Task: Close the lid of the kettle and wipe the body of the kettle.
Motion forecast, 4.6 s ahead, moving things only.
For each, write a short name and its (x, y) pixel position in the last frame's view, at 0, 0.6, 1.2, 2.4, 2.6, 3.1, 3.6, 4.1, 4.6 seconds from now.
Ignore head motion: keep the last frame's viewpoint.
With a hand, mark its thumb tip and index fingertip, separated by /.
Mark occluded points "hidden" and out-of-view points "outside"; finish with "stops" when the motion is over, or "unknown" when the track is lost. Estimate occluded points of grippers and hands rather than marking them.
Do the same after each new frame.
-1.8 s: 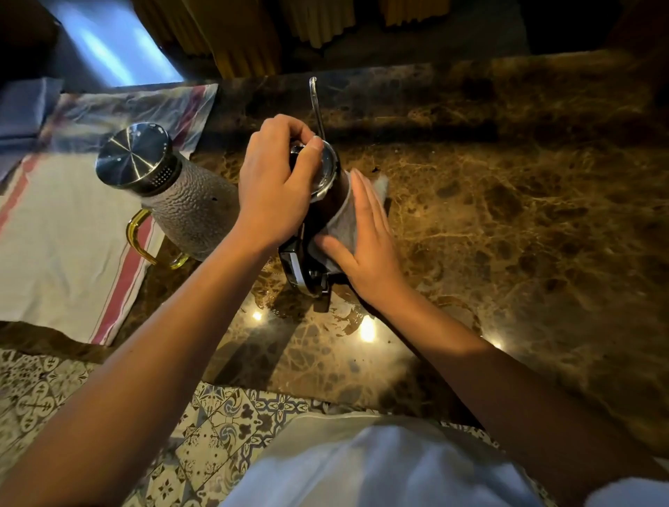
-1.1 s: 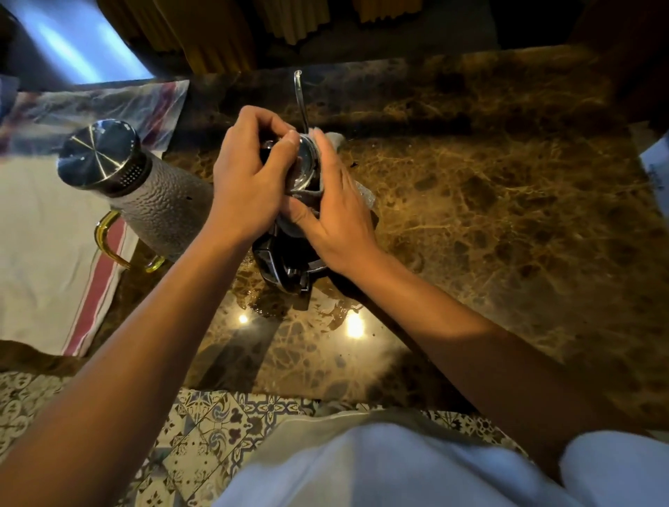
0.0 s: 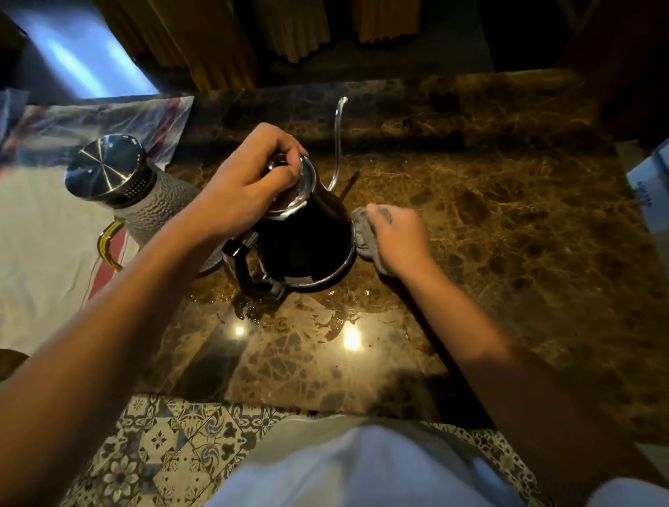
black gooseneck kettle: (301, 227) (307, 230) (316, 238) (312, 248) (314, 245) (313, 245) (313, 246) (311, 246) (318, 244)
small grey cloth: (368, 238) (362, 195) (385, 283) (357, 240) (343, 222) (355, 254) (355, 237) (359, 249) (357, 219)
left hand: (297, 169)/(301, 162) (327, 198)/(311, 164) (311, 180)/(306, 162) (318, 185)/(320, 161) (317, 184)/(321, 160) (333, 188)/(327, 163) (318, 182)/(327, 159) (315, 178)/(329, 162) (313, 174)/(333, 160)
right hand: (371, 204)/(361, 222) (369, 159)/(355, 170) (400, 267)/(383, 269) (361, 214)/(344, 206) (349, 211)/(345, 188) (354, 238)/(354, 205) (358, 229)/(351, 203) (356, 245)/(357, 212) (358, 212)/(348, 200)

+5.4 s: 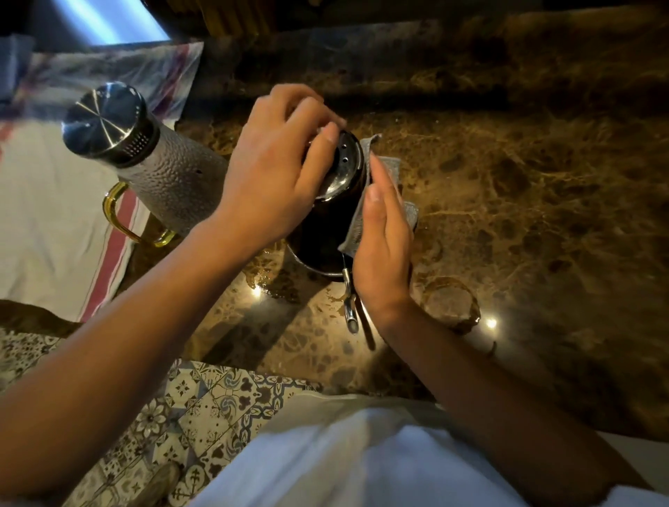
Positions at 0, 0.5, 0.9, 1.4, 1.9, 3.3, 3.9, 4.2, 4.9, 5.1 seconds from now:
black gooseneck kettle: (330, 212) (328, 204) (328, 211) (326, 212) (326, 213) (331, 210) (343, 200) stops
small grey cloth: (368, 204) (390, 203) (388, 193) (368, 197) (363, 212) (373, 170) (380, 258) (352, 259) (409, 259) (408, 261)
left hand: (330, 128)/(333, 123) (330, 139)/(330, 127) (323, 131)/(327, 116) (320, 137)/(317, 123) (319, 143)/(320, 128) (314, 138)/(318, 130) (318, 120)/(321, 118) (320, 120)/(323, 117) stops
right hand: (373, 188)/(370, 153) (374, 189)/(369, 159) (373, 188)/(364, 163) (373, 191)/(356, 173) (371, 215)/(366, 182) (370, 202)/(366, 182) (362, 275)/(355, 267) (358, 241)/(359, 232) (401, 280)/(418, 250) (417, 263)/(419, 247)

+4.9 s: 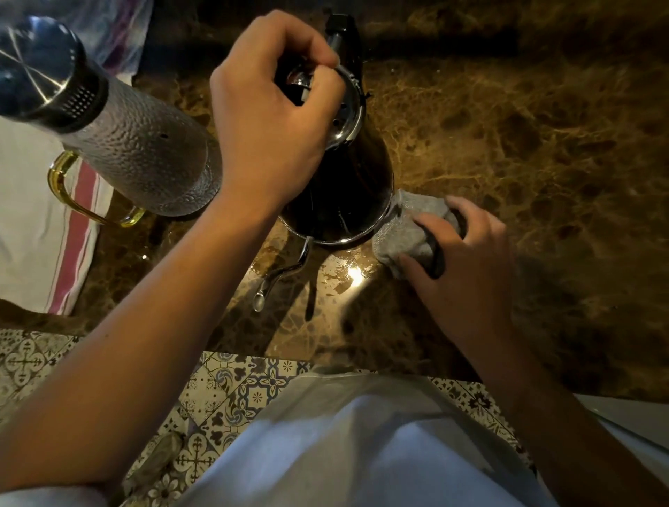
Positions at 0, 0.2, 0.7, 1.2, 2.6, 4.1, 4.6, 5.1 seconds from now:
small grey cloth: (411, 230) (411, 232) (365, 246) (343, 259) (336, 231) (430, 279) (332, 322) (328, 332)
left hand: (313, 60)/(315, 57) (315, 59)/(317, 56) (315, 61)/(318, 54) (319, 59)/(322, 54) (315, 58)/(317, 56) (327, 54)/(332, 53) (311, 42)/(353, 11) (322, 71)/(352, 12)
right hand: (402, 253)/(421, 219) (421, 234)/(423, 217) (360, 246)/(355, 238) (341, 260)/(334, 243) (327, 252)/(335, 228) (381, 242)/(388, 217) (297, 287)/(293, 254) (307, 278)/(300, 267)

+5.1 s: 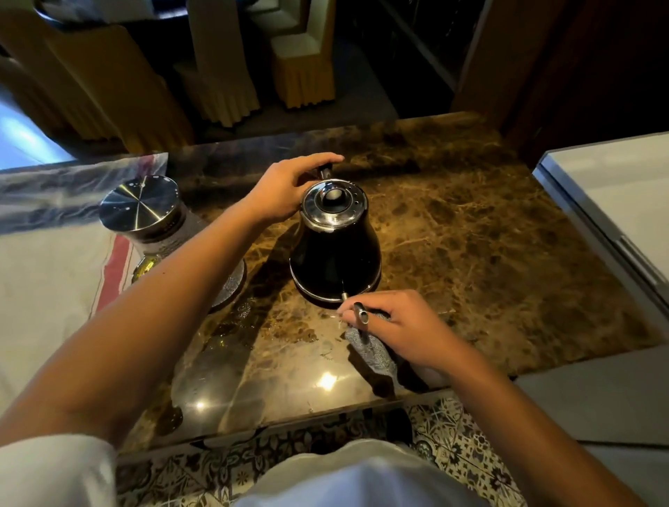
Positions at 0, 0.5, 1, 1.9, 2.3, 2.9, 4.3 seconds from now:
black gooseneck kettle: (336, 243) (360, 269) (355, 254) (357, 239) stops
small grey cloth: (371, 350) (465, 317) (410, 226) (405, 168) (474, 164) (521, 217) (571, 250)
left hand: (325, 186)/(337, 156) (287, 243)/(304, 206) (307, 292)/(302, 245) (333, 187)/(323, 173) (456, 144)/(460, 149) (510, 171)/(500, 158) (542, 220)/(543, 215)
right hand: (347, 311)/(336, 307) (445, 280)/(430, 280) (389, 200)/(385, 205) (394, 131)/(388, 131) (473, 151)/(478, 118) (508, 204)/(501, 196) (594, 212)/(600, 202)

